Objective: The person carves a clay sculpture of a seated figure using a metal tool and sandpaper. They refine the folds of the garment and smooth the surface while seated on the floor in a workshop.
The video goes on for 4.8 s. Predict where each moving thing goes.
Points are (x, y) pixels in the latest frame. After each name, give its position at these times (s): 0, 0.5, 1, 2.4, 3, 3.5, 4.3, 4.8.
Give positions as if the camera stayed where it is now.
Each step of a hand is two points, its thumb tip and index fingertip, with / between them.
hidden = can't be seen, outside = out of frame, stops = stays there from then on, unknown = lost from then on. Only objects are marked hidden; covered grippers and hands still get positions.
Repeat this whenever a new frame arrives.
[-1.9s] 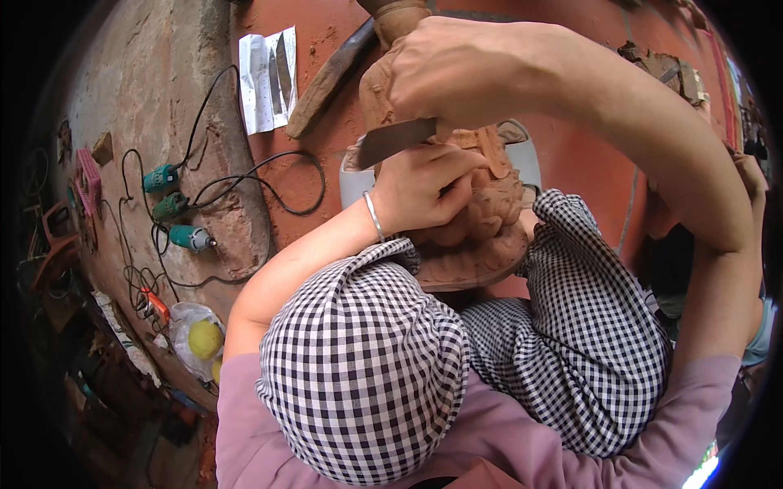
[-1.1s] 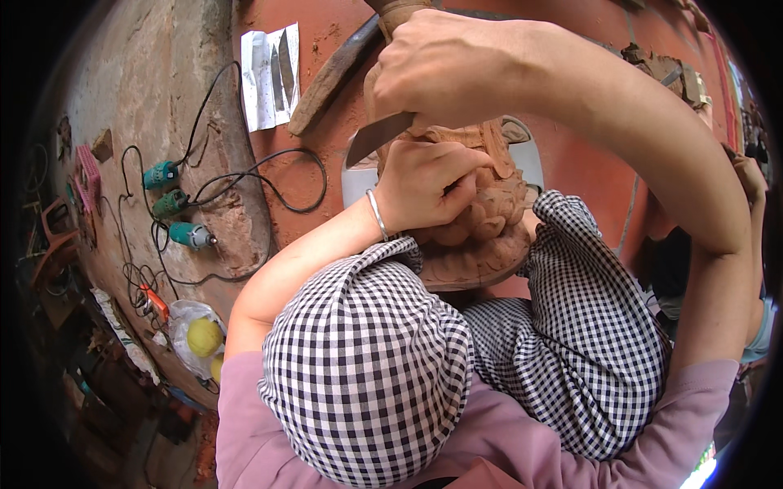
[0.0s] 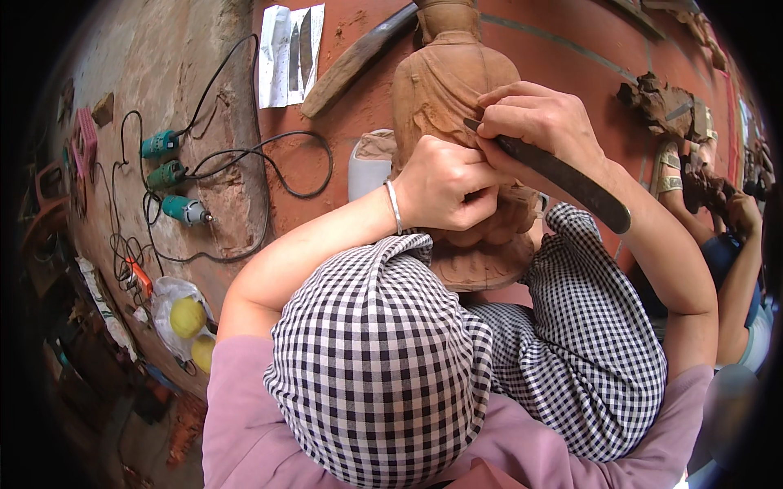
flat metal carving blade: (544, 165) (536, 160) (539, 98) (393, 105) (541, 152) (538, 158) (614, 181) (605, 204)
left hand: (488, 189)/(498, 183) (491, 189)/(500, 182) (487, 183)/(507, 178) (489, 178)/(510, 175) (497, 193)/(507, 188) (495, 196)/(514, 190) (463, 160)/(492, 139) (457, 96)/(407, 29)
right hand: (486, 141)/(496, 133) (487, 141)/(491, 131) (477, 118)/(474, 101) (431, 92)/(432, 82) (479, 134)/(490, 120) (482, 131)/(491, 122) (567, 150)/(572, 149) (563, 169)/(559, 160)

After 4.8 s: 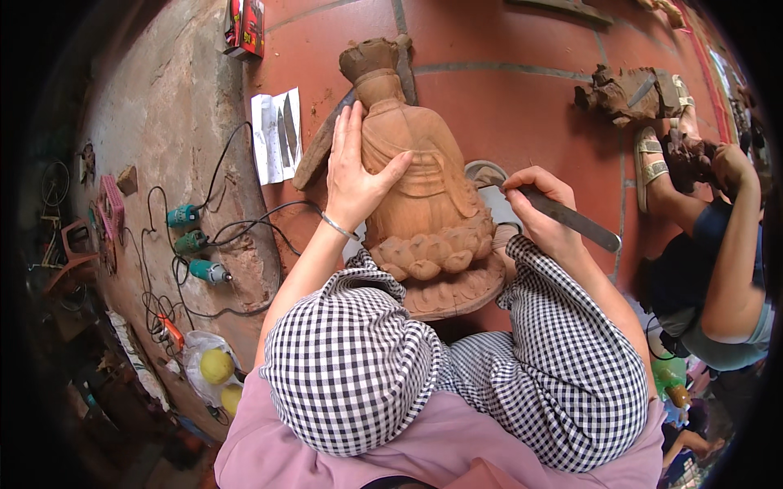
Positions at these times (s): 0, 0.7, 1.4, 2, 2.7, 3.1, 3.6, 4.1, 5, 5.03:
flat metal carving blade: (560, 213) (538, 215) (531, 209) (534, 211) (536, 198) (507, 198) (511, 205) (531, 214) (509, 209) (506, 209)
brown seated figure sculpture on lotus base: (418, 183) (420, 191) (413, 191) (413, 190) (414, 190) (409, 189) (412, 191) (410, 194) (400, 196) (400, 196)
left hand: (402, 153)/(351, 105) (391, 130)/(357, 96) (352, 124)/(347, 104) (347, 125)/(347, 106) (338, 132)/(344, 116) (340, 180)/(363, 180) (347, 190)/(373, 189) (349, 178)/(376, 172) (372, 182)/(371, 183) (373, 182)/(372, 183)
right hand: (510, 191)/(506, 185) (489, 202)/(492, 192) (487, 199)/(487, 193) (487, 202)/(492, 205) (495, 176)/(494, 183) (473, 188)/(481, 194) (471, 192)/(488, 201) (483, 206)/(510, 207) (459, 203)/(453, 204) (458, 207)/(454, 208)

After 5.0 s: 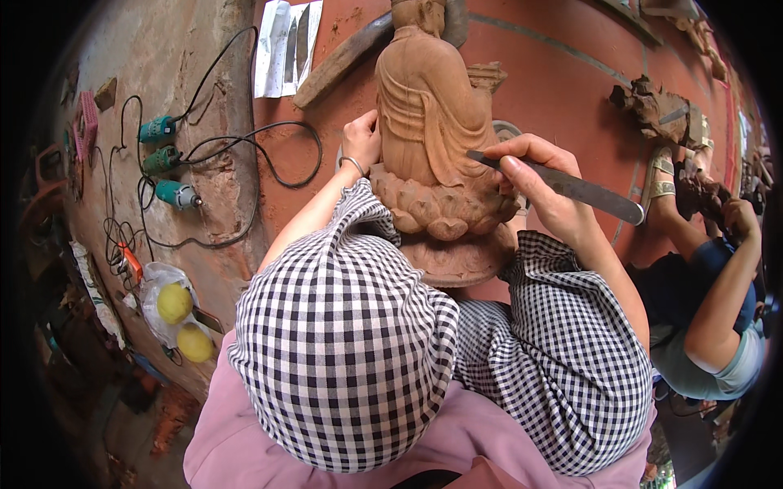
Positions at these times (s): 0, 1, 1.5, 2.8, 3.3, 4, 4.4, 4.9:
flat metal carving blade: (554, 178) (523, 194) (508, 179) (511, 189) (531, 174) (534, 181) (529, 184) (538, 201)
left hand: (383, 116)/(380, 117) (389, 117)/(385, 117) (390, 116)/(388, 117) (391, 114)/(390, 117) (391, 112)/(395, 125) (395, 114)/(400, 125) (395, 110)/(399, 118) (391, 104)/(392, 108)
right hand: (504, 161)/(494, 161) (475, 153)/(480, 144) (464, 139)/(472, 131) (471, 144)/(474, 136) (480, 128)/(487, 124) (483, 133)/(491, 134) (487, 133)/(490, 133) (492, 154)/(498, 155)

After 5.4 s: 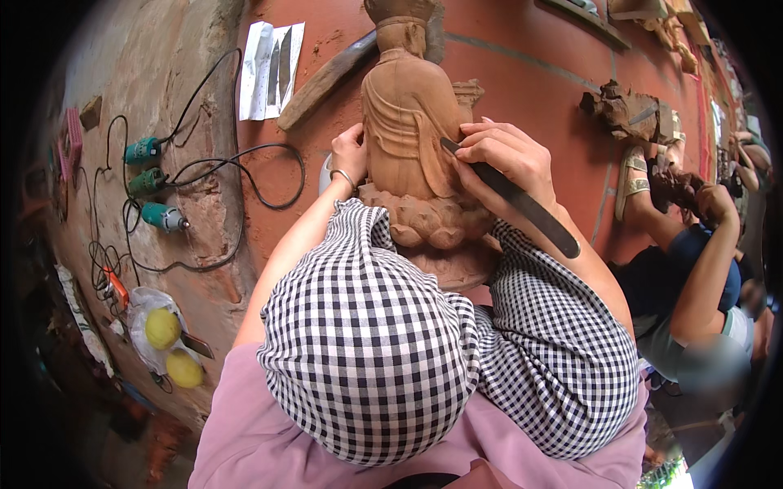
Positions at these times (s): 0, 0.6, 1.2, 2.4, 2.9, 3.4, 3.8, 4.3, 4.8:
flat metal carving blade: (509, 192) (517, 196) (532, 202) (545, 159) (448, 123) (429, 137) (437, 132) (559, 133) (530, 192)
right hand: (467, 164)/(475, 160) (472, 171)/(479, 165) (482, 178)/(489, 169) (480, 154)/(484, 148) (456, 132)/(454, 131) (453, 131)/(450, 128) (467, 129)/(464, 126) (483, 140)/(490, 133) (473, 167)/(484, 161)

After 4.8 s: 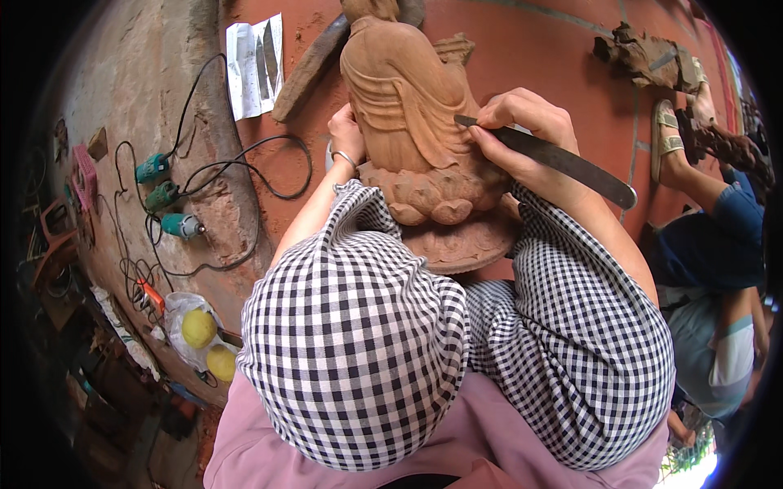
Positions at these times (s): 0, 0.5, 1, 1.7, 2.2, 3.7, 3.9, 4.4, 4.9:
flat metal carving blade: (543, 152) (534, 141) (549, 144) (550, 133) (554, 128) (531, 171) (540, 160) (558, 135) (553, 99)
right hand: (474, 130)/(485, 122) (470, 128)/(480, 120) (479, 129)/(486, 123) (477, 120)/(481, 115) (492, 112)/(490, 100) (482, 131)/(482, 120) (484, 130)/(484, 116) (504, 114)/(499, 108) (489, 105)/(481, 105)

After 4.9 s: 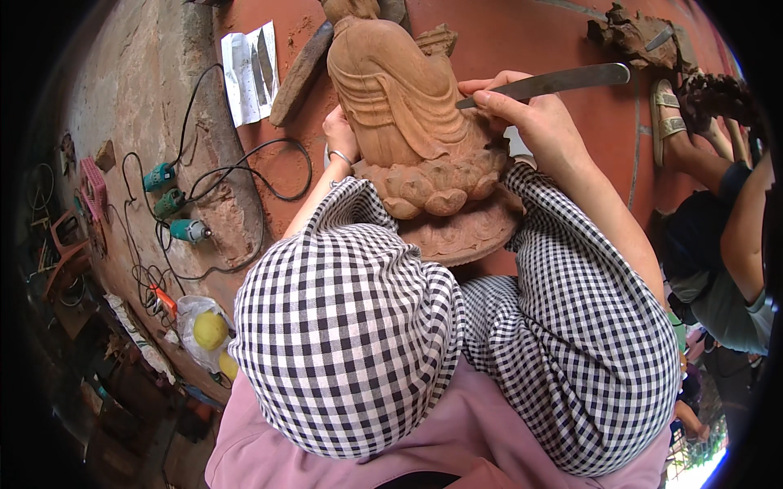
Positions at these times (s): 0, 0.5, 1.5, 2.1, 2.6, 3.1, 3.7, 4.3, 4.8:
flat metal carving blade: (541, 84) (531, 87) (531, 135) (534, 152) (522, 144) (536, 153) (535, 142) (529, 123) (509, 94)
right hand: (474, 95)/(468, 95) (466, 97)/(466, 97) (454, 132)/(467, 121) (460, 137)/(474, 131) (454, 136)/(467, 129) (465, 139)/(478, 133) (467, 137)/(479, 131) (458, 131)/(468, 124) (458, 129)/(453, 116)

